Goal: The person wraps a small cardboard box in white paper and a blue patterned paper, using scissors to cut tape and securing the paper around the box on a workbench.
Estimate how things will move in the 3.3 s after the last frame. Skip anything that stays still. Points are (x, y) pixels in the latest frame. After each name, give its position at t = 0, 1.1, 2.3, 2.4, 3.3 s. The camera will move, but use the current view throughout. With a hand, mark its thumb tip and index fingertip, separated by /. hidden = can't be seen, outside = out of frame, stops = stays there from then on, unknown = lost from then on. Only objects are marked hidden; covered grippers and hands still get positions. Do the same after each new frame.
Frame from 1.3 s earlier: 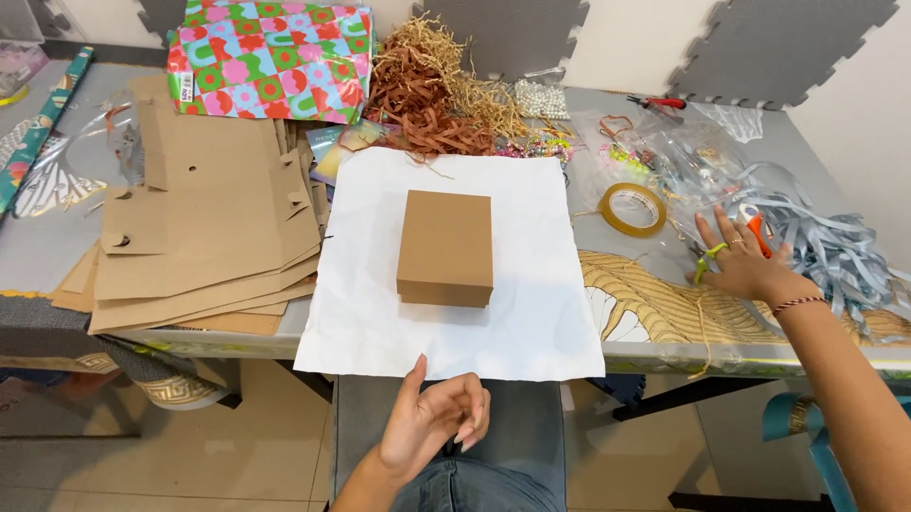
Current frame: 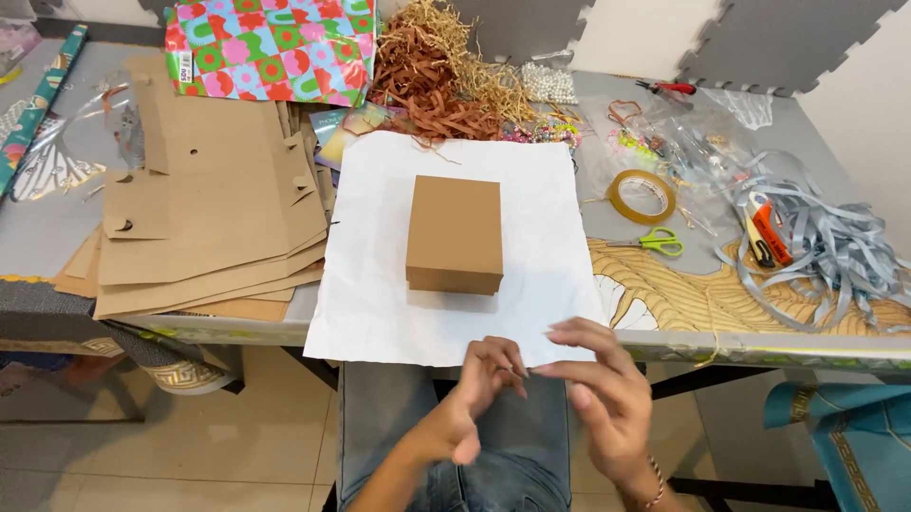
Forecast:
white and blue patterned wrapping paper: (455, 252) (466, 252) (429, 249) (427, 246) (447, 250)
left hand: (450, 455)/(503, 366) (350, 237)/(347, 250) (371, 223)/(382, 247) (373, 218)/(383, 248) (410, 226)/(419, 246)
right hand: (580, 385)/(542, 374) (587, 240)/(594, 246) (460, 236)/(441, 217) (454, 235)/(432, 216) (457, 241)/(429, 215)

